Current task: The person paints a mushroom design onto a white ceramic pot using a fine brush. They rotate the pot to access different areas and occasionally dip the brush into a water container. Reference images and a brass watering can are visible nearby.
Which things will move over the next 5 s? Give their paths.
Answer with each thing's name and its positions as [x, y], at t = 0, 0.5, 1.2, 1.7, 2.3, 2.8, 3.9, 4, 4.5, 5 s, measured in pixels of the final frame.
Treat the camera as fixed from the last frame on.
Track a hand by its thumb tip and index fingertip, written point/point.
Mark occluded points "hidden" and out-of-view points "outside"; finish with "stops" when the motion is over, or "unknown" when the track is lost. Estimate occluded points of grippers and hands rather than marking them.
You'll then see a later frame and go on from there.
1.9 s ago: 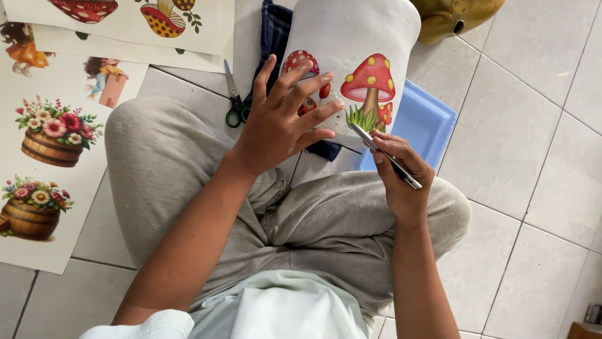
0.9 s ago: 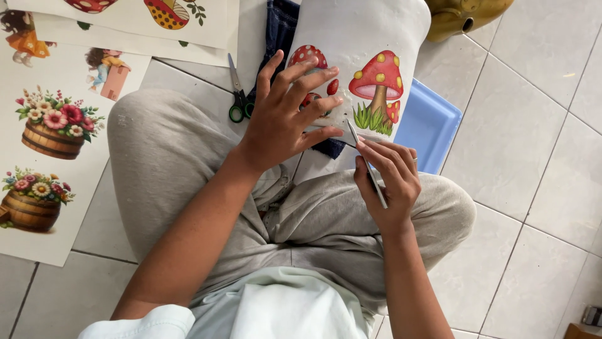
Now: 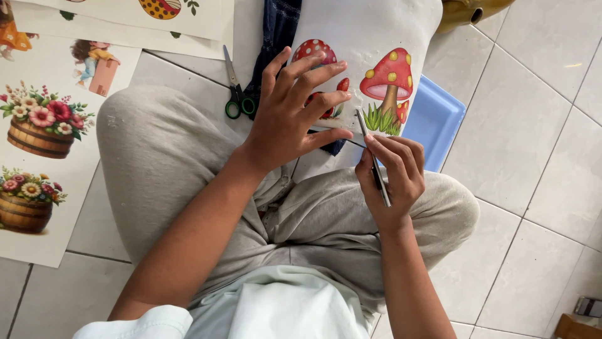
white ceramic pot with mushroom designs: [367, 57] [366, 57] [366, 57] [366, 57] [367, 56] [366, 56] [366, 59] [367, 58] [370, 56] [384, 64]
slim silver and black craft knife: [373, 158] [381, 164] [379, 158] [383, 149] [396, 155] [409, 156] [412, 158] [416, 156] [402, 150] [434, 151]
left hand: [356, 134]/[344, 96] [357, 135]/[345, 98] [359, 135]/[345, 98] [356, 135]/[347, 99] [357, 135]/[354, 95] [360, 117]/[369, 116] [360, 121]/[370, 114] [361, 123]/[368, 115] [362, 132]/[365, 89] [391, 144]/[385, 102]
right hand: [367, 149]/[366, 142] [380, 151]/[377, 148] [375, 145]/[375, 139] [379, 139]/[381, 131] [395, 145]/[394, 139] [409, 150]/[412, 141] [412, 152]/[416, 139] [415, 151]/[421, 137] [400, 146]/[406, 129] [438, 147]/[440, 126]

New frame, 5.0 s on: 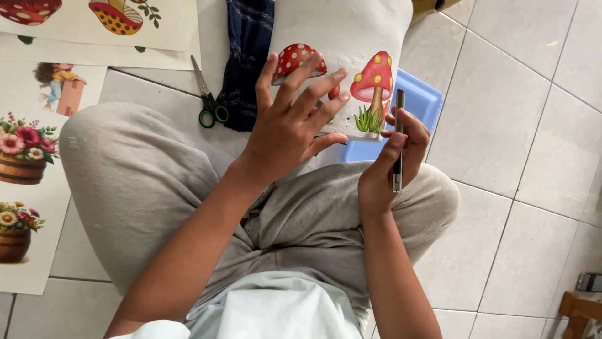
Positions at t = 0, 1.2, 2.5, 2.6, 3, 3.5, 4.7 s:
white ceramic pot with mushroom designs: [340, 58] [342, 61] [346, 52] [346, 52] [343, 52] [342, 56] [326, 58]
slim silver and black craft knife: [399, 141] [413, 143] [401, 103] [401, 104] [405, 108] [388, 121] [438, 97]
left hand: [357, 138]/[346, 97] [360, 141]/[368, 124] [356, 128]/[360, 102] [355, 128]/[359, 103] [351, 128]/[354, 107] [346, 131]/[348, 107] outside
right hand: [402, 137]/[402, 116] [408, 138]/[416, 124] [383, 97]/[377, 101] [382, 97]/[377, 101] [392, 96]/[383, 97] [369, 110]/[369, 112] [439, 85]/[430, 83]

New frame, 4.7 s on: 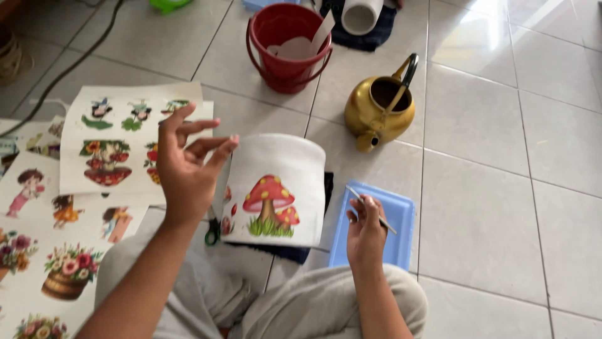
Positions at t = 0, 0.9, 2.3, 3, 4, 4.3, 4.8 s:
white ceramic pot with mushroom designs: [275, 190] [275, 190] [273, 208] [268, 206] [266, 203] [255, 203] [257, 207]
slim silver and black craft knife: [371, 209] [376, 194] [381, 279] [348, 253] [390, 214] [382, 219] [381, 218]
left hand: [232, 144]/[187, 106] [300, 3]/[297, 9] [238, 184]/[214, 182] [207, 200]/[201, 166] [218, 198]/[240, 187] [190, 193]/[220, 169] [170, 186]/[216, 187]
right hand: [368, 200]/[362, 200] [377, 188]/[367, 186] [385, 267]/[363, 254] [348, 246]/[342, 233] [397, 210]/[387, 202] [386, 215]/[382, 208] [384, 213]/[379, 206]

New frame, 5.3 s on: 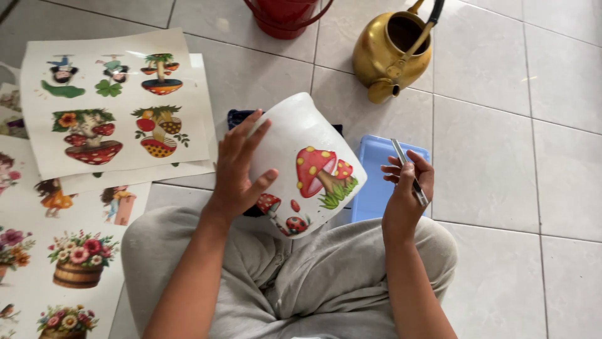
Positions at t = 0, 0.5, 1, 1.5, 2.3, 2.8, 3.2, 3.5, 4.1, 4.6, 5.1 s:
white ceramic pot with mushroom designs: [303, 166] [297, 168] [295, 163] [301, 156] [297, 155] stops
slim silver and black craft knife: [409, 172] [336, 195] [329, 179] [330, 179] [323, 178] [318, 179] [324, 169] [325, 170] [324, 174] [324, 178] [329, 182]
left hand: [278, 174]/[271, 123] [285, 168]/[279, 124] [291, 161]/[280, 121] [293, 157]/[280, 117] [292, 156]/[279, 116] [297, 153]/[284, 114] [307, 141]/[297, 103] [307, 141]/[296, 104] [304, 143]/[294, 105] stops
right hand: [410, 165]/[409, 155] [331, 190]/[334, 178] [324, 171]/[319, 163] [328, 172]/[324, 156] [318, 172]/[314, 162] [313, 173]/[314, 161] [321, 163]/[320, 153] [319, 164]/[322, 153] [318, 169]/[320, 158] [317, 174]/[319, 162] [323, 178]/[323, 165]

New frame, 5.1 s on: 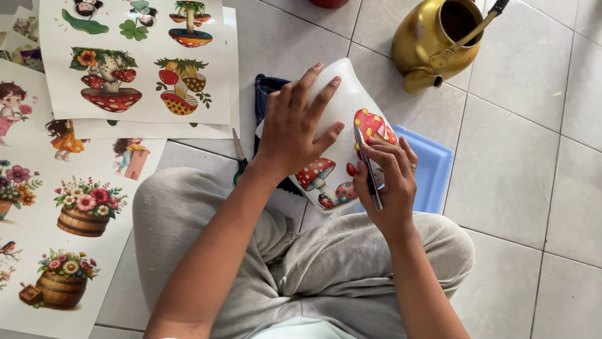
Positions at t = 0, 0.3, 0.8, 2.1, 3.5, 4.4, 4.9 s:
white ceramic pot with mushroom designs: [331, 135] [333, 135] [334, 135] [334, 136] [341, 138] [340, 141] [341, 144]
slim silver and black craft knife: [368, 168] [371, 171] [375, 178] [375, 189] [386, 195] [392, 201] [394, 198]
right hand: [361, 163]/[364, 149] [364, 166]/[366, 150] [366, 173]/[368, 163] [365, 187]/[370, 174] [375, 189]/[377, 182] [380, 196]/[377, 186] [380, 194]/[379, 189]

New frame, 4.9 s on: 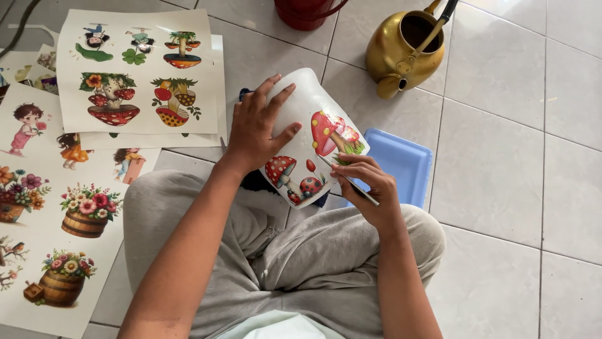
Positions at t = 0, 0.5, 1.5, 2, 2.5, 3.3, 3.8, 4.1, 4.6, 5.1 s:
white ceramic pot with mushroom designs: [305, 137] [302, 138] [300, 136] [300, 136] [300, 136] [297, 135] [298, 127] [294, 120] [286, 123] [289, 132]
slim silver and black craft knife: [349, 180] [350, 177] [354, 177] [349, 175] [343, 170] [336, 154] [353, 145] [335, 147] [346, 144] [365, 148]
left hand: [299, 124]/[295, 88] [299, 124]/[295, 87] [298, 124]/[290, 86] [298, 124]/[290, 86] [296, 122]/[290, 87] [295, 125]/[287, 89] [309, 136]/[288, 84] [300, 120]/[285, 81] [286, 113]/[277, 87] [273, 110]/[261, 86]
right hand: [337, 177]/[335, 172] [339, 177]/[336, 168] [344, 178]/[338, 168] [338, 176]/[334, 167] [332, 171]/[329, 161] [327, 154]/[323, 142] [350, 140]/[345, 132] [330, 142]/[328, 133] [343, 139]/[343, 130] [363, 143]/[359, 132]

